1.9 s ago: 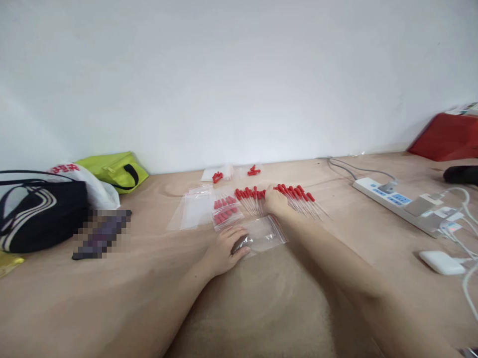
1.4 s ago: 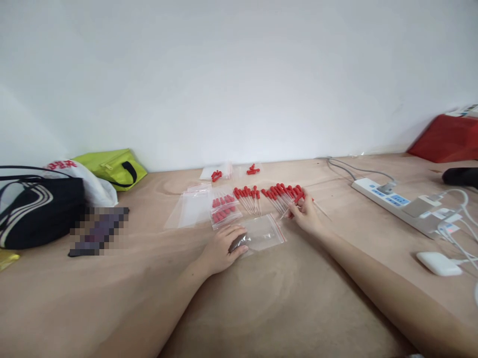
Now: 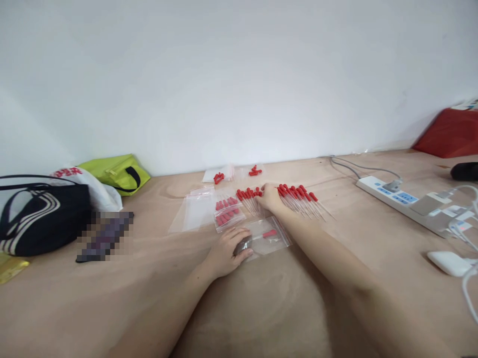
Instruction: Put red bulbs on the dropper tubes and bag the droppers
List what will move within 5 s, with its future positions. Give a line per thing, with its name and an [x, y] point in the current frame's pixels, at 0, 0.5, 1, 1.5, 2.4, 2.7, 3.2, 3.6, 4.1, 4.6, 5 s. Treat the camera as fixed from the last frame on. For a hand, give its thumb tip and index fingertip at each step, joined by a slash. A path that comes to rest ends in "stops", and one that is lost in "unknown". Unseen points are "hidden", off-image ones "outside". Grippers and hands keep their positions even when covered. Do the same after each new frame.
dropper with red bulb: [266, 195] [267, 190] [292, 208] [269, 228] [263, 231] [263, 231] [263, 231] [263, 231] [263, 231] hidden hidden
dropper with red bulb: [263, 202] [263, 202] [263, 202] [263, 202] [263, 202] [264, 199] [298, 205] [293, 208] [276, 222] [263, 227] [262, 228]
right hand: [259, 197]/[261, 191] [268, 194]/[268, 183] [289, 207]/[297, 197] [275, 225]/[278, 224] [280, 211]/[276, 211] [261, 198]/[263, 194] [299, 196]/[308, 185] [291, 205]/[300, 201] [283, 215]/[284, 215] [276, 220]/[276, 222] [274, 202]/[270, 199]

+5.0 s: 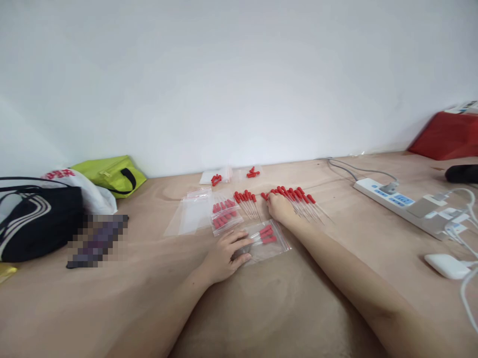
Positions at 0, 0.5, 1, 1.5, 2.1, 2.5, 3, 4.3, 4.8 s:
dropper with red bulb: [268, 201] [277, 208] [289, 218] [290, 220] [263, 233] [261, 234] [261, 234] hidden hidden
dropper with red bulb: hidden [275, 202] [275, 202] [275, 202] [275, 202] [274, 200] hidden [265, 240] [265, 242]
left hand: [249, 256]/[254, 242] [248, 256]/[253, 241] [249, 256]/[254, 243] [249, 255]/[253, 238] [248, 254]/[252, 237] [248, 254]/[252, 238] [247, 255]/[261, 250] [248, 256]/[256, 237] [249, 256]/[254, 236]

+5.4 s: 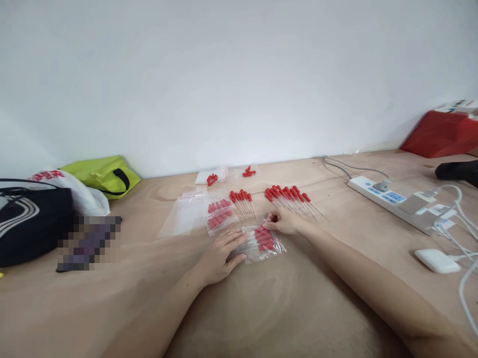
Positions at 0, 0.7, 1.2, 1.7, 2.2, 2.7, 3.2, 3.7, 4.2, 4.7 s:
clear zip bag: [259, 242] [231, 197] [220, 204] stops
clear zip bag: hidden [187, 212] [189, 212] [214, 214] [249, 244] [248, 246] [246, 240] [247, 236] stops
dropper with red bulb: hidden hidden hidden hidden [251, 204] [251, 204] [251, 204] [251, 204] [248, 199] [267, 197]
dropper with red bulb: hidden hidden hidden hidden hidden hidden hidden [248, 203] [254, 200] [261, 196]
dropper with red bulb: hidden hidden hidden hidden hidden hidden hidden [244, 203] [250, 200] [258, 196]
dropper with red bulb: hidden hidden hidden hidden hidden hidden hidden [241, 204] [241, 202] [256, 197]
dropper with red bulb: hidden hidden hidden hidden hidden hidden hidden [238, 204] [237, 202] [255, 197]
left hand: [243, 256]/[250, 236] [193, 219]/[185, 212] [182, 221]/[183, 223] [200, 213]/[206, 210] [248, 249]/[252, 233] [247, 253]/[254, 237] [241, 247]/[247, 235] [237, 249]/[240, 227] [237, 251]/[241, 232] [237, 250]/[240, 234]
right hand: [263, 226]/[270, 226] [248, 188]/[253, 191] [235, 205]/[245, 201] [266, 215]/[267, 211] [263, 224]/[263, 220] [265, 241]/[265, 243] [269, 253]/[254, 248] [266, 220]/[268, 228] [236, 204]/[237, 192] [262, 203]/[259, 193]

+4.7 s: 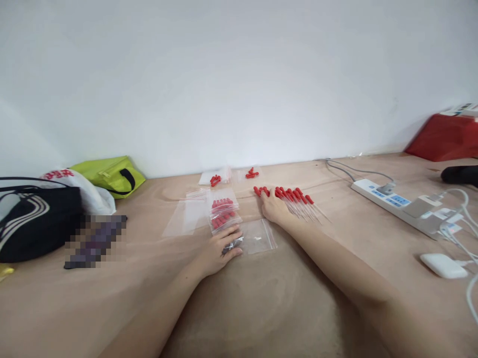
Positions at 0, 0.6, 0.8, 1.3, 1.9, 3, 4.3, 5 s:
dropper with red bulb: [270, 198] [273, 197] [282, 192] [291, 213] [260, 239] [257, 242] stops
dropper with red bulb: [264, 197] [264, 197] [264, 197] [264, 197] [264, 197] [265, 187] [257, 236] [254, 238]
dropper with red bulb: [261, 197] [254, 209] [254, 209] [254, 209] [254, 209] [254, 209] [254, 209] [258, 198]
dropper with red bulb: [260, 198] [249, 211] stops
dropper with red bulb: [258, 198] [250, 214] stops
right hand: [265, 204]/[262, 194] [275, 200]/[270, 191] [280, 191]/[281, 176] [294, 208]/[297, 202] [268, 241]/[270, 237] [260, 198]/[267, 179] [269, 234]/[262, 237] [257, 202]/[255, 192]

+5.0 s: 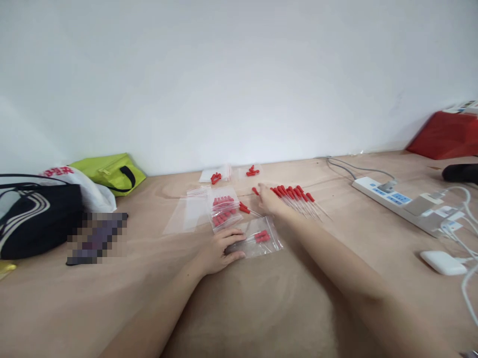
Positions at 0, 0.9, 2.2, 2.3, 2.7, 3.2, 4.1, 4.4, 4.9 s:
dropper with red bulb: [259, 196] [270, 223] [254, 230] [254, 230] [254, 230] [254, 230] hidden hidden hidden
dropper with red bulb: [249, 210] [249, 210] [254, 209] [255, 208] [278, 204] [289, 208] [259, 230] [256, 229] [253, 228]
dropper with red bulb: [250, 213] [250, 213] [253, 211] [253, 210] [272, 205] stops
right hand: [258, 200]/[256, 190] [274, 222]/[275, 220] [255, 215]/[255, 211] [260, 215]/[259, 210] [278, 207]/[276, 201] [286, 206]/[295, 196] [265, 223]/[268, 221] [262, 219]/[266, 221] [272, 210]/[269, 201]

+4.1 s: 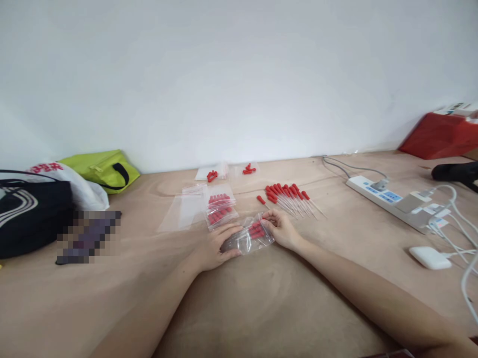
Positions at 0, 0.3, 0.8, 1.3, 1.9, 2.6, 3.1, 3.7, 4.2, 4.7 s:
clear zip bag: [250, 234] [249, 234] [251, 234] [251, 234] [251, 233] [251, 234] [252, 235] [266, 200] [250, 202] [250, 202]
clear zip bag: hidden hidden hidden hidden hidden hidden hidden [182, 211] [186, 204] [257, 236]
dropper with red bulb: [265, 205] [265, 205] [264, 204] [284, 205] [262, 221] [254, 227] hidden hidden hidden hidden
left hand: [241, 252]/[243, 228] [240, 251]/[243, 229] [239, 253]/[244, 234] [239, 252]/[244, 231] [239, 250]/[246, 231] [239, 250]/[245, 234] [240, 253]/[247, 235] [193, 214]/[189, 208] [175, 211]/[178, 212] [243, 251]/[249, 231]
right hand: [260, 220]/[263, 219] [257, 217]/[262, 219] [268, 208]/[265, 199] [283, 202]/[290, 192] [265, 218]/[267, 215] [258, 226]/[261, 230] [258, 226]/[265, 225] [278, 195]/[280, 197] [256, 212]/[261, 207] [274, 217]/[273, 224]

